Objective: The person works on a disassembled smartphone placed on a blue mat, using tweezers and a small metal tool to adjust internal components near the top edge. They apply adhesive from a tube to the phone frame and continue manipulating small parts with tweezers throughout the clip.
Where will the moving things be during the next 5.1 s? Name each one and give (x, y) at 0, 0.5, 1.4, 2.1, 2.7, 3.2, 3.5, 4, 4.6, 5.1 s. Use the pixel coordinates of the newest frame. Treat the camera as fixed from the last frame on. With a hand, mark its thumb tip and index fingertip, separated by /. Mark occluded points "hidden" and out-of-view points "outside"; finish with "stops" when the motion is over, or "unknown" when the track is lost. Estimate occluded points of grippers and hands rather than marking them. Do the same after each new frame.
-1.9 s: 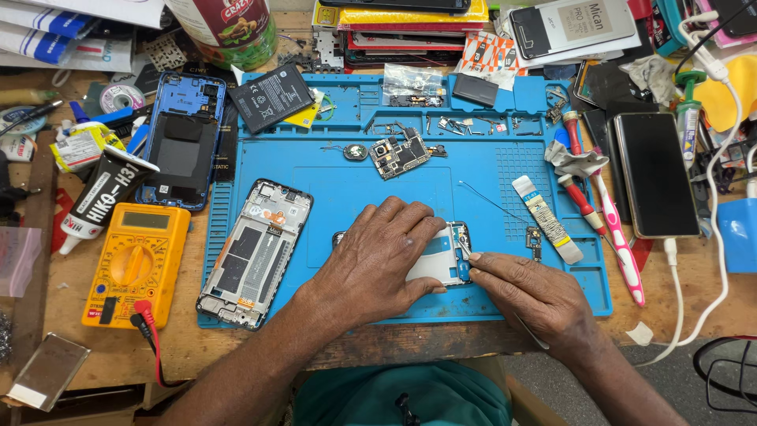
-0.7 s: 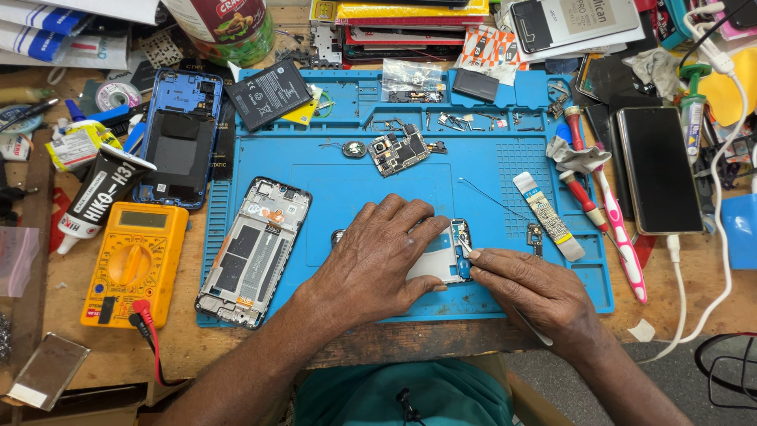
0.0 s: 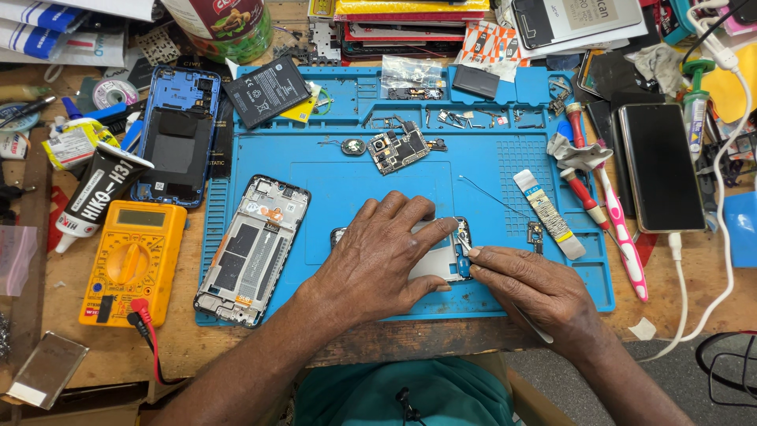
metal tweezers: (509, 295) (508, 292) (530, 248) (529, 243) (562, 224) (560, 258) (530, 262) (500, 265) stops
left hand: (443, 296)/(454, 227) (453, 295)/(456, 233) (432, 298)/(436, 231) (433, 298)/(439, 230) (435, 301)/(441, 232) (440, 295)/(437, 223) (435, 293)/(431, 221) stops
right hand: (489, 290)/(478, 273) (492, 286)/(478, 270) (498, 255)/(489, 242) (496, 250)/(488, 238) (527, 223)/(527, 203) (554, 254)/(527, 221) (494, 263)/(486, 233) (473, 262)/(461, 240) stops

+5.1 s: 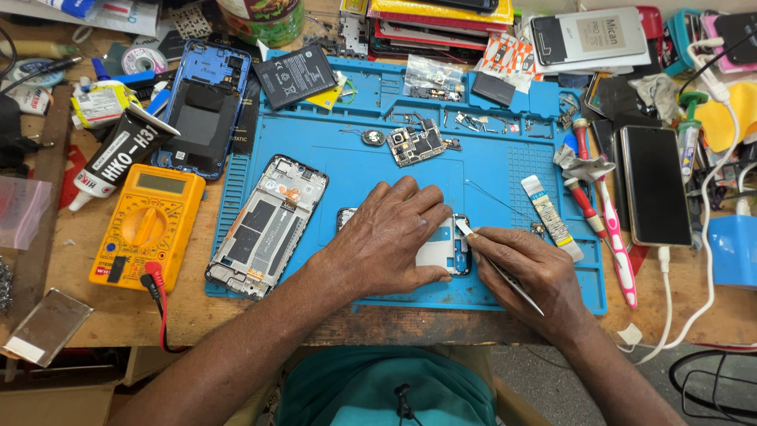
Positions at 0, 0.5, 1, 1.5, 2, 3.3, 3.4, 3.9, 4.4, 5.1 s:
metal tweezers: (502, 269) (504, 271) (573, 251) (540, 268) stops
crumpled grey cloth: (583, 167) (583, 167) (583, 167) (583, 167) (540, 228) (474, 209) (474, 207) (475, 208) (476, 217) (469, 216)
left hand: (441, 284)/(442, 217) (442, 283)/(442, 220) (442, 283)/(445, 220) (468, 292)/(472, 225) (448, 291)/(457, 220) (441, 280)/(448, 218) (442, 280)/(448, 217) (444, 281)/(448, 215) (442, 285)/(449, 217) (442, 287)/(449, 216)
right hand: (480, 264)/(473, 239) (483, 261)/(474, 239) (536, 243)/(534, 222) (656, 223)/(663, 211) (562, 233)/(549, 217) (476, 219)/(470, 205) (471, 220)/(457, 205) (469, 224)/(466, 211) (474, 208)/(467, 203) (501, 247)/(464, 220)

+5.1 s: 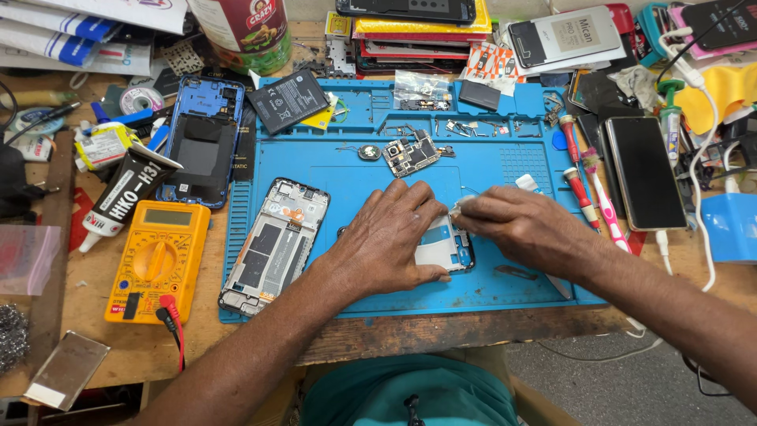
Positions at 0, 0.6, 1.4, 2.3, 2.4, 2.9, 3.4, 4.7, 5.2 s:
metal tweezers: (542, 266) (542, 266) (532, 251) (589, 247) (579, 240) hidden hidden (513, 260) (517, 250)
crumpled grey cloth: (459, 214) (579, 207) (567, 197) stops
left hand: (443, 286)/(441, 217) (442, 289)/(444, 221) (445, 296)/(440, 221) (371, 157)/(363, 143) (238, 138)/(224, 130) (226, 318)/(197, 281) (300, 317)/(273, 279) (435, 296)/(422, 244) (438, 298)/(424, 246)
right hand: (495, 241)/(455, 219) (600, 213)/(589, 183) (540, 268)/(538, 232) (602, 270)/(594, 247) (571, 241)/(567, 230) unknown

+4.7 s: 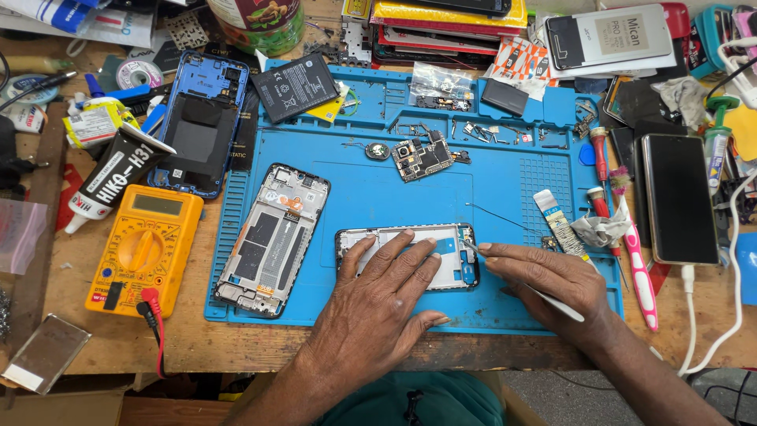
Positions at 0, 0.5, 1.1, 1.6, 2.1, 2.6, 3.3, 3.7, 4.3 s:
metal tweezers: (530, 285) (536, 275) (537, 244) (538, 235) (535, 238) (536, 238) (537, 240) (526, 269) (526, 261)
left hand: (440, 321)/(432, 261) (442, 322)/(433, 263) (444, 322)/(435, 260) (445, 322)/(436, 260) (445, 321)/(436, 259) (443, 322)/(435, 262) (445, 313)/(439, 259) (436, 267)/(449, 224) (437, 270)/(447, 225)
right hand: (502, 280)/(490, 261) (505, 269)/(498, 252) (507, 252)/(499, 237) (510, 244)/(503, 234) (507, 246)/(499, 236) (508, 245)/(501, 235) (508, 247)/(501, 235) (495, 264)/(490, 252) (495, 259)/(491, 246)

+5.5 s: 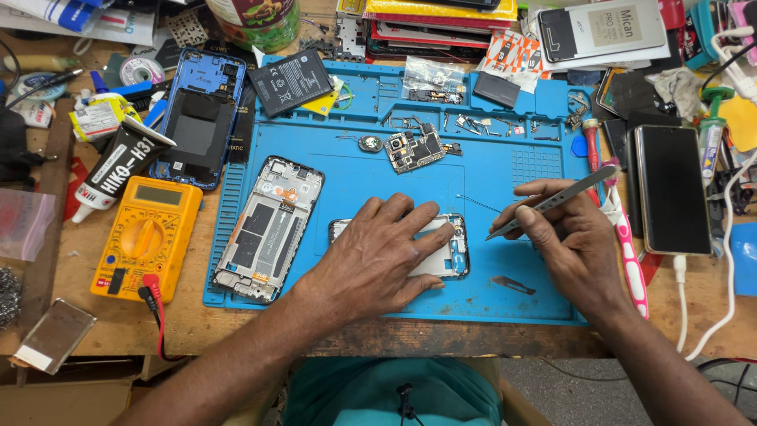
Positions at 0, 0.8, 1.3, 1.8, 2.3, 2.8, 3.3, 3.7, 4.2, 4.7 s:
metal tweezers: (551, 202) (524, 208) (523, 220) stops
left hand: (434, 292)/(449, 233) (431, 292)/(441, 236) (437, 288)/(434, 227) stops
right hand: (523, 216)/(522, 197) (492, 224)/(495, 208) (487, 226)/(491, 217) (487, 228)/(490, 219) (485, 227)/(488, 219) (487, 226)/(490, 216) (487, 226)/(492, 218) (488, 229)/(493, 223) stops

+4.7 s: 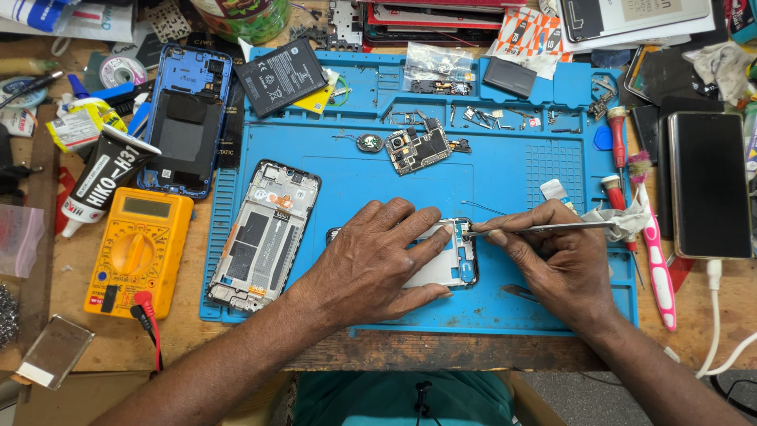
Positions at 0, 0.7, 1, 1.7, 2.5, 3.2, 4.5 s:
metal tweezers: (541, 228) (539, 230) (541, 230) (539, 229) (538, 224) (537, 222) (499, 264)
right hand: (501, 238)/(507, 231) (500, 238)/(506, 233) (501, 239)/(507, 232) (500, 237)/(504, 230) (501, 232)/(505, 224) (502, 232)/(506, 223) (508, 282)/(473, 237)

